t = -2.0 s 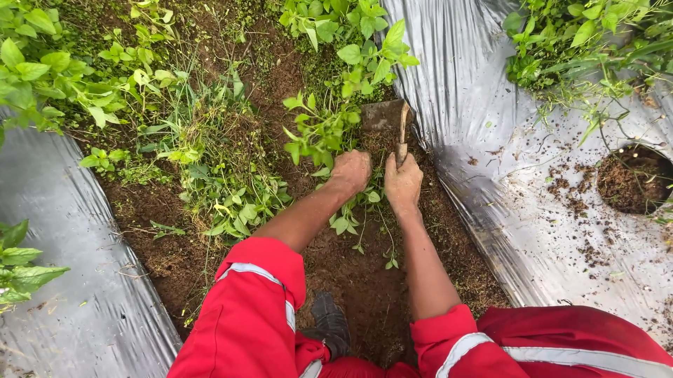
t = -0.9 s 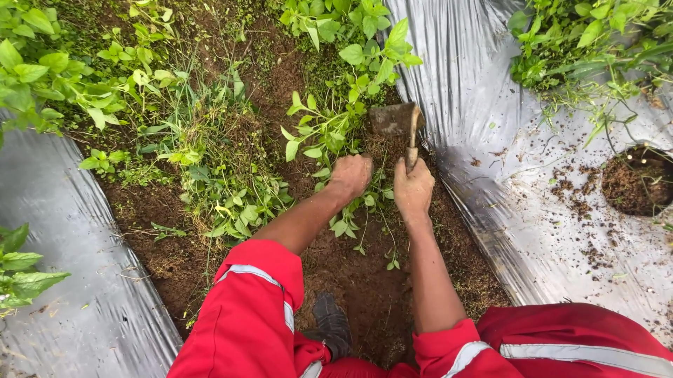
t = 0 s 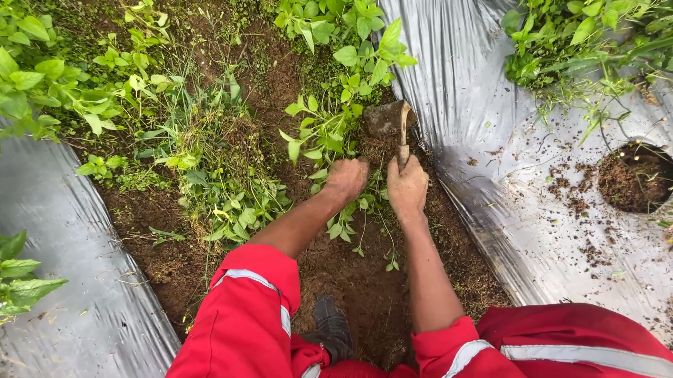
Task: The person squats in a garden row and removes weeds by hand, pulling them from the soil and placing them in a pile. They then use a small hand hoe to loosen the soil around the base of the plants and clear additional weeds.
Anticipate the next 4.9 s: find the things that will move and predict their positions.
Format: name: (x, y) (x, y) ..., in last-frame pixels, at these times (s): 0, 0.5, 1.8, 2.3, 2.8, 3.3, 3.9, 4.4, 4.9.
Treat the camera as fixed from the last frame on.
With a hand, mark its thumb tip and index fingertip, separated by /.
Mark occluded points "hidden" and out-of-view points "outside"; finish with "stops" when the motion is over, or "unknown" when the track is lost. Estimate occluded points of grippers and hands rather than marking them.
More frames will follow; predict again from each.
small hand hoe: (402, 130) (393, 126) (403, 132) (401, 128) (391, 140) (385, 146) (386, 144) (382, 145) (407, 151)
left hand: (358, 178)/(353, 182) (355, 181)/(351, 184) (361, 181)/(359, 179) (359, 163)/(360, 172) (350, 172)/(349, 169) (346, 160)/(346, 172) (347, 165)/(343, 173) (357, 166)/(357, 178) (360, 159)/(360, 164)
right hand: (393, 161)/(394, 173) (385, 159)/(387, 171) (390, 164)/(393, 176) (389, 162)/(389, 172) (379, 170)/(382, 182) (379, 173)/(380, 185) (376, 178)/(377, 188) (374, 179)/(375, 189) (385, 188)/(386, 200)

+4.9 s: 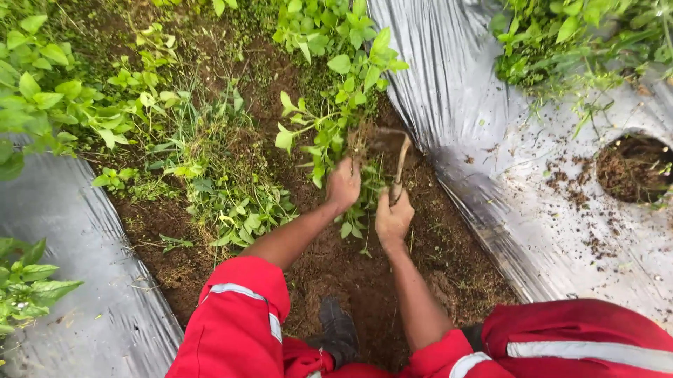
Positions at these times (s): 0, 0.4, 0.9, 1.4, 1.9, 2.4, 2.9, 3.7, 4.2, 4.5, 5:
small hand hoe: (401, 160) (418, 160) (407, 149) (409, 150) (408, 151) (406, 152) (400, 157) (386, 154) (413, 156) (414, 154) (397, 156)
left hand: (355, 169)/(357, 174) (383, 168)/(354, 168) (364, 168)/(355, 158) (372, 167)/(358, 155) (360, 168)/(347, 159) (373, 167)/(358, 164) (361, 165)/(351, 167) (356, 162)/(354, 171) (358, 161)/(363, 173) (375, 166)/(362, 177) (366, 175)/(355, 173)
right hand: (381, 196)/(383, 207) (401, 188)/(401, 203) (396, 176)/(399, 190) (393, 179)/(396, 192) (393, 180)/(394, 194) (394, 179)/(396, 194) (387, 184)/(390, 197) (379, 183)/(383, 193) (392, 187)/(391, 196) (397, 185)/(397, 197) (388, 184)/(392, 196)

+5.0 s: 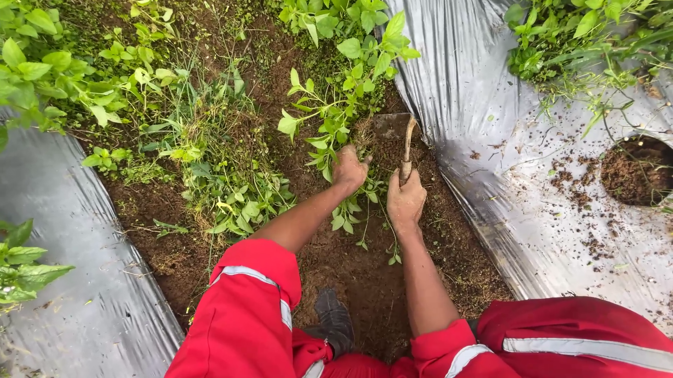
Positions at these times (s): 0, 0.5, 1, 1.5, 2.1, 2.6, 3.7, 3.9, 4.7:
left hand: (372, 161)/(359, 158) (369, 162)/(356, 163) (364, 161)/(360, 174) (370, 153)/(365, 161) (364, 158)/(359, 170) (363, 160)/(358, 173) (363, 154)/(362, 162) (367, 152)/(359, 161) (364, 168)/(349, 174)

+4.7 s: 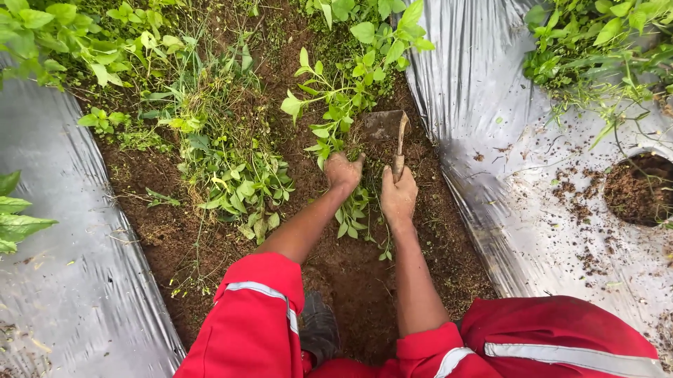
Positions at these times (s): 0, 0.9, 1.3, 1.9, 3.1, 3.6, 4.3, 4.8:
small hand hoe: (400, 140) (399, 145) (401, 144) (399, 149) (424, 152) (407, 149) (413, 157) (401, 163)
left hand: (366, 158)/(350, 163) (362, 159)/(349, 165) (361, 151)/(349, 159) (361, 147)/(348, 154) (375, 174)/(363, 182) (361, 166)/(348, 166) (365, 168)/(354, 166) (360, 162)/(348, 166)
right hand: (386, 169)/(391, 182) (386, 176)/(390, 187) (387, 174)/(389, 186) (383, 180)/(385, 191) (403, 182)/(400, 193) (395, 177)/(394, 187) (394, 186)/(392, 196) (384, 191)/(386, 202)

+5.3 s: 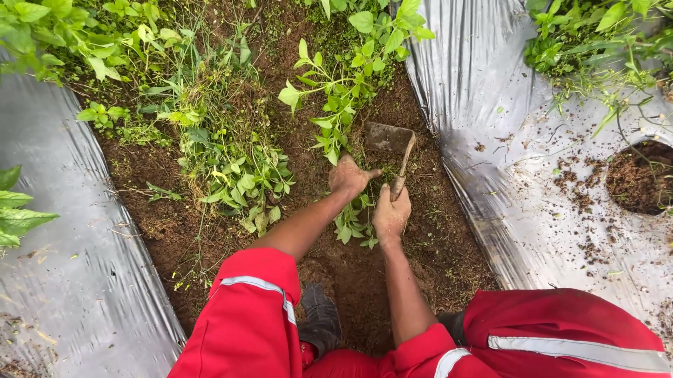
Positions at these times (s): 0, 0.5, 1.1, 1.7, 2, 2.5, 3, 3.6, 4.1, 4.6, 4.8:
small hand hoe: (403, 159) (402, 163) (391, 166) (398, 152) (401, 159) (395, 160) (400, 164) (395, 153) (394, 155) (395, 160) (403, 148)
bunch of leafy weeds: (345, 170) (335, 163) (335, 163) (338, 162) (337, 164) (337, 163) (334, 163) (335, 163) (335, 161) (334, 159) (335, 155)
left hand: (372, 166)/(356, 175) (356, 163)/(346, 166) (353, 159)/(346, 163) (356, 159)/(347, 163) (357, 161)/(348, 164) (356, 163)/(349, 164) (354, 163)/(345, 165) (354, 163)/(345, 165) (355, 161)/(346, 163) stops

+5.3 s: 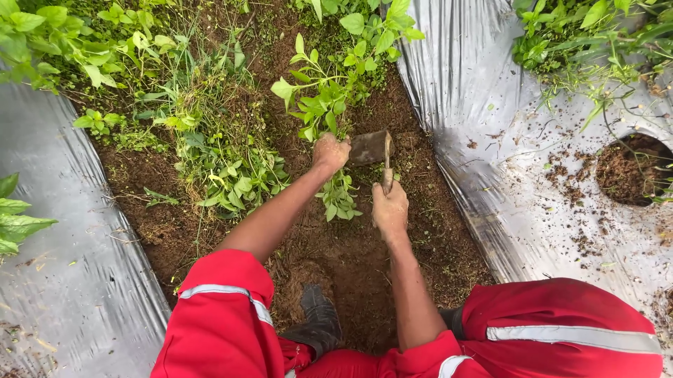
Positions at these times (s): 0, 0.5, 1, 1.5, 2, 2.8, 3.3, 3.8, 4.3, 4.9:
small hand hoe: (386, 158) (378, 167) (431, 143) (453, 148) (409, 166) (403, 161) (400, 162) (395, 166) (418, 152) (407, 155)
bunch of leafy weeds: (331, 146) (339, 148) (348, 146) (360, 177) (339, 171) (340, 170) (337, 168) (337, 154) (336, 140) (323, 147)
left hand: (350, 146)/(345, 151) (356, 141)/(353, 150) (369, 135)/(366, 142) (396, 161)/(378, 175) (365, 172)/(358, 178) (370, 173)/(358, 175) (365, 169)/(356, 174) (360, 151)/(356, 161) (355, 134)/(350, 141) (347, 144)/(329, 151)
right hand: (375, 185)/(379, 195) (368, 190)/(368, 198) (400, 175)/(398, 185) (425, 178)/(423, 189) (393, 195)/(397, 206) (389, 190)/(391, 201) (387, 191)/(389, 202) (382, 194)/(386, 205) (399, 180)/(400, 192) (393, 181)/(394, 193)

